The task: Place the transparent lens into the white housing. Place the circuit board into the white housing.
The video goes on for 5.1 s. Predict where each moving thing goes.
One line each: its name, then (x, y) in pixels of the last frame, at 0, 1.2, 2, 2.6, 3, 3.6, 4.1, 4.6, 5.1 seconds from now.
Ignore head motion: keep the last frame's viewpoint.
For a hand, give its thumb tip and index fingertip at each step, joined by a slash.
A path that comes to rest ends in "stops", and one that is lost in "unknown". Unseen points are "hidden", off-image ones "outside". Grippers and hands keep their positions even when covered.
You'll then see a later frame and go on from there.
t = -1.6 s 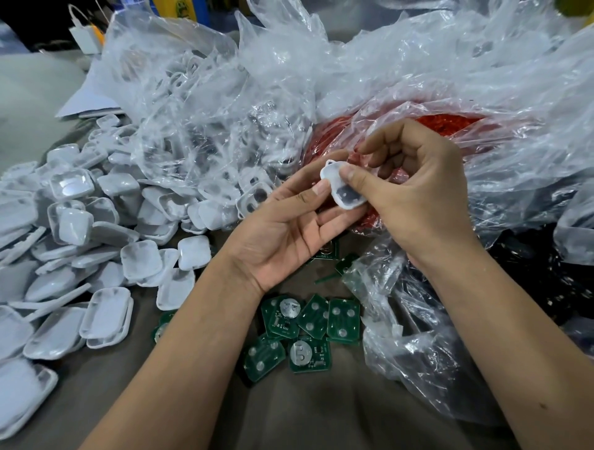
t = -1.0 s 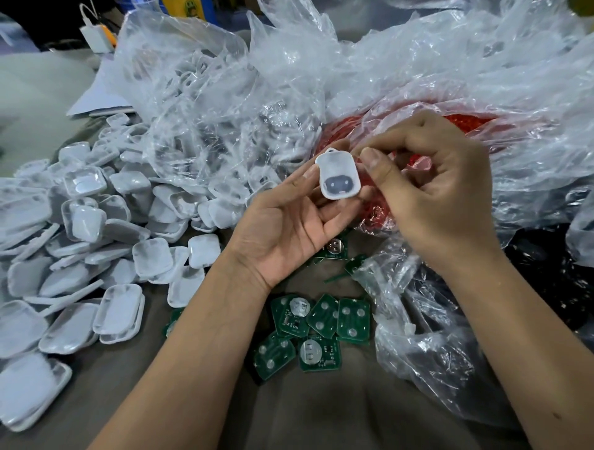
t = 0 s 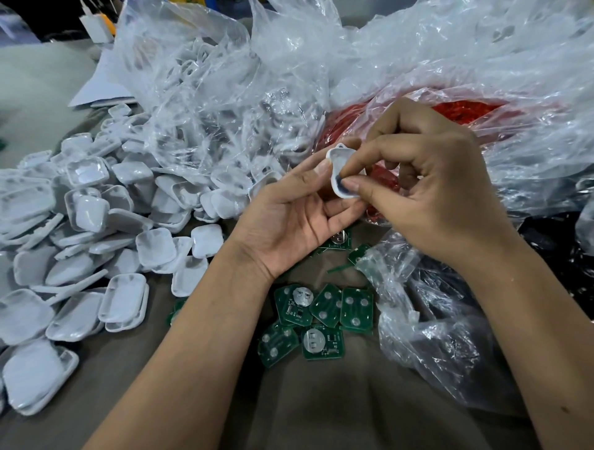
white plastic housing with loop: (342, 171) (336, 160) (294, 139) (291, 136) (293, 137) (302, 132) (293, 130) (290, 129) (324, 154)
transparent lens: (342, 183) (336, 170) (297, 146) (295, 144) (297, 144) hidden hidden hidden (330, 161)
green circuit board: (300, 303) (300, 303) (300, 303) (300, 303) (300, 303) (300, 303) (310, 264) (325, 227) (398, 124)
green circuit board: (338, 240) (338, 240) (339, 230) (344, 177) (347, 209) (335, 250) stops
left hand: (334, 171)/(360, 152) (321, 159)/(349, 138) (286, 144)/(301, 121) (281, 143)/(296, 119) (281, 145)/(296, 120) (294, 151)/(299, 121) (282, 146)/(290, 119) (280, 142)/(289, 120) (318, 170)/(330, 134)
right hand: (345, 185)/(350, 176) (378, 133)/(355, 149) (335, 242)/(343, 221) (360, 199)/(339, 159) (346, 210)/(334, 193) (328, 202)/(338, 204) (299, 279)/(303, 253) (341, 236)/(321, 206) (407, 129)/(394, 98)

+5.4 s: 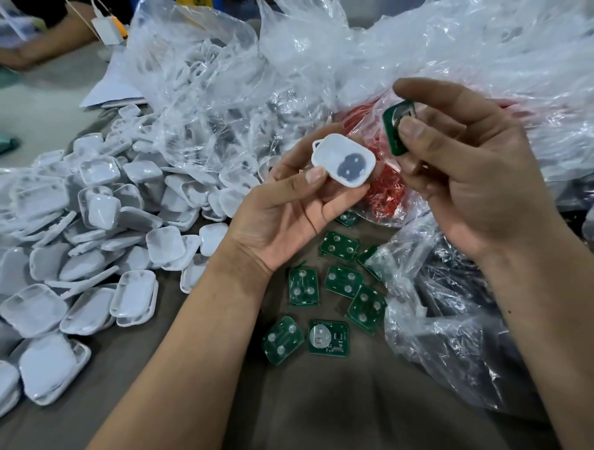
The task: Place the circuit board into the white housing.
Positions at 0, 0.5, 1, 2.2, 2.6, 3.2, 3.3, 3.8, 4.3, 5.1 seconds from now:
white plastic housing with loop: (343, 160) (361, 165) (370, 175) (372, 175) (370, 174) (378, 172) (376, 169) (357, 160) (359, 166) (361, 172)
green circuit board: (400, 127) (384, 142) (380, 158) (374, 169) (372, 171) (382, 171) (380, 169) (358, 163) (358, 168) (360, 173)
left hand: (340, 182)/(351, 137) (361, 187)/(348, 157) (381, 190)/(342, 153) (375, 193)/(342, 160) (373, 192)/(340, 160) (368, 195)/(355, 155) (365, 192)/(362, 154) (342, 164)/(368, 145) (339, 169)/(366, 153) (340, 172)/(368, 159)
right hand: (405, 127)/(399, 96) (394, 135)/(394, 122) (393, 140)/(397, 143) (384, 146)/(389, 151) (374, 151)/(387, 151) (383, 152)/(388, 155) (384, 150)/(388, 153) (367, 156)/(370, 140) (359, 165)/(365, 147) (358, 169)/(369, 156)

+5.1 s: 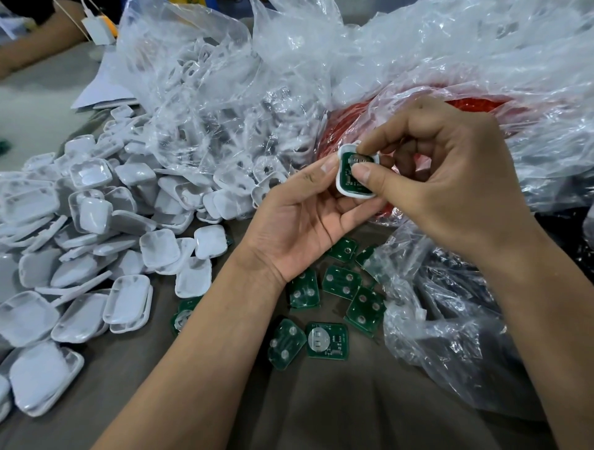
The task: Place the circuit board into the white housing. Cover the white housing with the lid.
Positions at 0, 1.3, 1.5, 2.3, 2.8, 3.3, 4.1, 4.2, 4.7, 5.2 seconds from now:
white plastic housing with loop: (357, 172) (353, 166) (354, 167) (296, 137) (86, 160) (86, 171) (327, 160) (329, 159) (331, 157) (348, 161)
green circuit board: (356, 173) (352, 167) (353, 168) (296, 135) (84, 157) (81, 168) (327, 159) (329, 158) (331, 157) (350, 161)
white plastic lid: (193, 277) (193, 277) (193, 277) (193, 277) hidden hidden (384, 150) (381, 150) (383, 154) (405, 131)
left hand: (337, 173)/(365, 159) (335, 163)/(363, 154) (335, 162)/(362, 154) (279, 141)/(307, 126) (57, 170)/(113, 141) (58, 180)/(109, 152) (314, 162)/(329, 152) (315, 162)/(333, 152) (318, 160)/(342, 146) (343, 173)/(345, 141)
right hand: (355, 169)/(366, 156) (372, 140)/(358, 157) (373, 139)/(358, 162) (361, 152)/(354, 155) (151, 314)/(179, 284) (191, 271)/(217, 270) (388, 156)/(383, 126) (382, 168)/(380, 125) (373, 170)/(386, 110) (408, 145)/(406, 106)

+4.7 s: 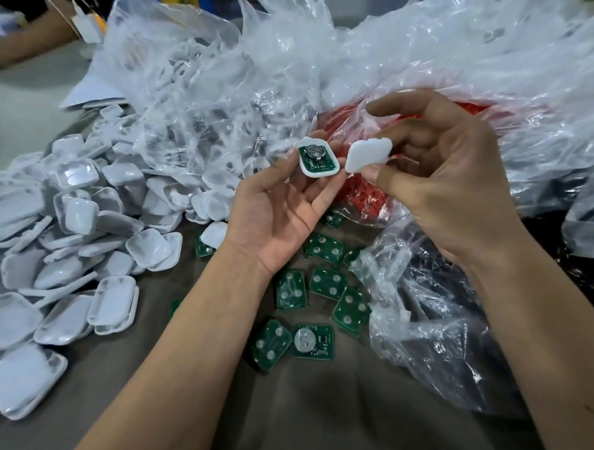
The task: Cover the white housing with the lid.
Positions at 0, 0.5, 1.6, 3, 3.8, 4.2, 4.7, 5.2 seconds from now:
white plastic housing with loop: (317, 158) (334, 162) (327, 156) (350, 173) (357, 178) (355, 176) (357, 174) (351, 176)
green circuit board: (317, 158) (336, 162) (327, 156) hidden hidden hidden hidden hidden
white plastic lid: (368, 155) (390, 133) (363, 144) (354, 170) (360, 175) (358, 175) (360, 171) (353, 176)
left hand: (304, 160)/(328, 147) (328, 174)/(332, 142) (333, 185)/(325, 140) (355, 202)/(343, 157) (340, 167)/(344, 176) (339, 170)/(341, 174) (359, 190)/(349, 159) (341, 174)/(342, 166)
right hand: (358, 171)/(370, 112) (391, 146)/(390, 109) (388, 159)/(369, 121) (356, 161)/(364, 152) (357, 173)/(365, 154) (358, 164)/(362, 154) (361, 160)/(364, 156) (355, 168)/(356, 156)

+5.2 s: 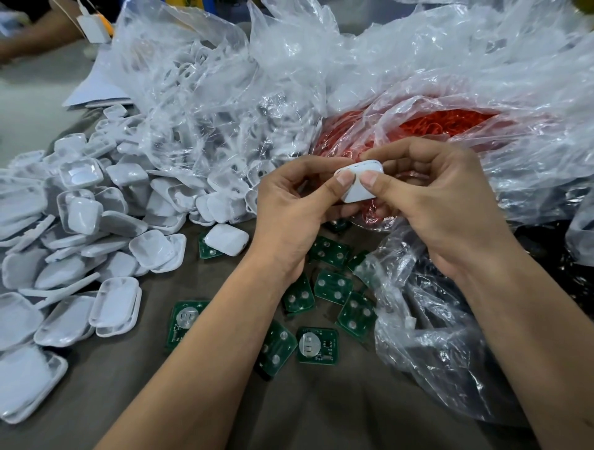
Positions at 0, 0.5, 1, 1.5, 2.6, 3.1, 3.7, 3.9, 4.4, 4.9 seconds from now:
white plastic housing with loop: (358, 182) (363, 176) (355, 173) (353, 177) (341, 172) (347, 175) (349, 175) (344, 180) (348, 187) (345, 179)
left hand: (348, 179)/(349, 171) (364, 199)/(354, 162) (354, 189)/(349, 165) (350, 195)/(347, 172) (315, 151)/(326, 175) (329, 161)/(339, 174) (332, 160)/(341, 175) (328, 165)/(336, 172) (332, 168)/(336, 181) (329, 165)/(339, 166)
right hand: (362, 174)/(364, 162) (370, 162)/(372, 154) (362, 171)/(362, 157) (358, 177)/(362, 163) (361, 170)/(351, 172) (365, 164)/(345, 176) (362, 166)/(351, 176) (357, 168)/(347, 181) (356, 169)/(352, 183) (357, 163)/(346, 170)

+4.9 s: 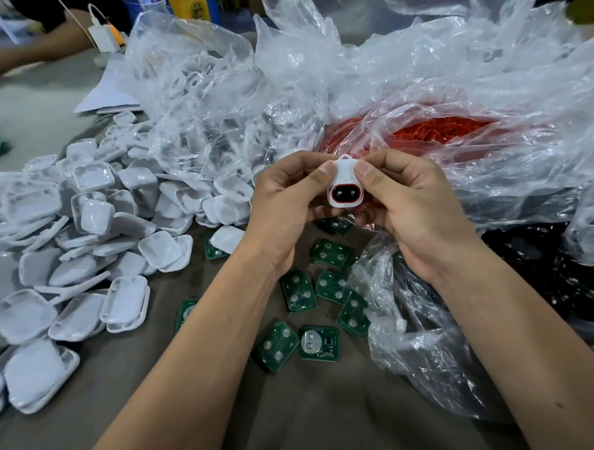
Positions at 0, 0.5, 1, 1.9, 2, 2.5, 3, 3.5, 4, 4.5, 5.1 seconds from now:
white plastic housing with loop: (345, 183) (350, 182) (346, 181) (344, 186) (344, 185) (343, 170) (343, 172) (354, 180) (347, 183) (353, 180) (360, 165)
left hand: (330, 169)/(340, 170) (334, 176)/(336, 172) (334, 172)/(339, 168) (339, 180)/(337, 178) (336, 175)/(337, 176) (335, 175)/(338, 163) (335, 183)/(335, 163) (338, 171)/(345, 179) (331, 171)/(336, 183) (335, 175)/(342, 186) (346, 170)/(352, 184)
right hand: (357, 167)/(347, 175) (357, 167)/(350, 170) (356, 167)/(350, 169) (356, 170)/(349, 173) (354, 171)/(349, 171) (352, 168)/(352, 155) (354, 172)/(349, 161) (364, 162)/(360, 173) (359, 166)/(355, 181) (364, 162)/(357, 177) (374, 153)/(367, 167)

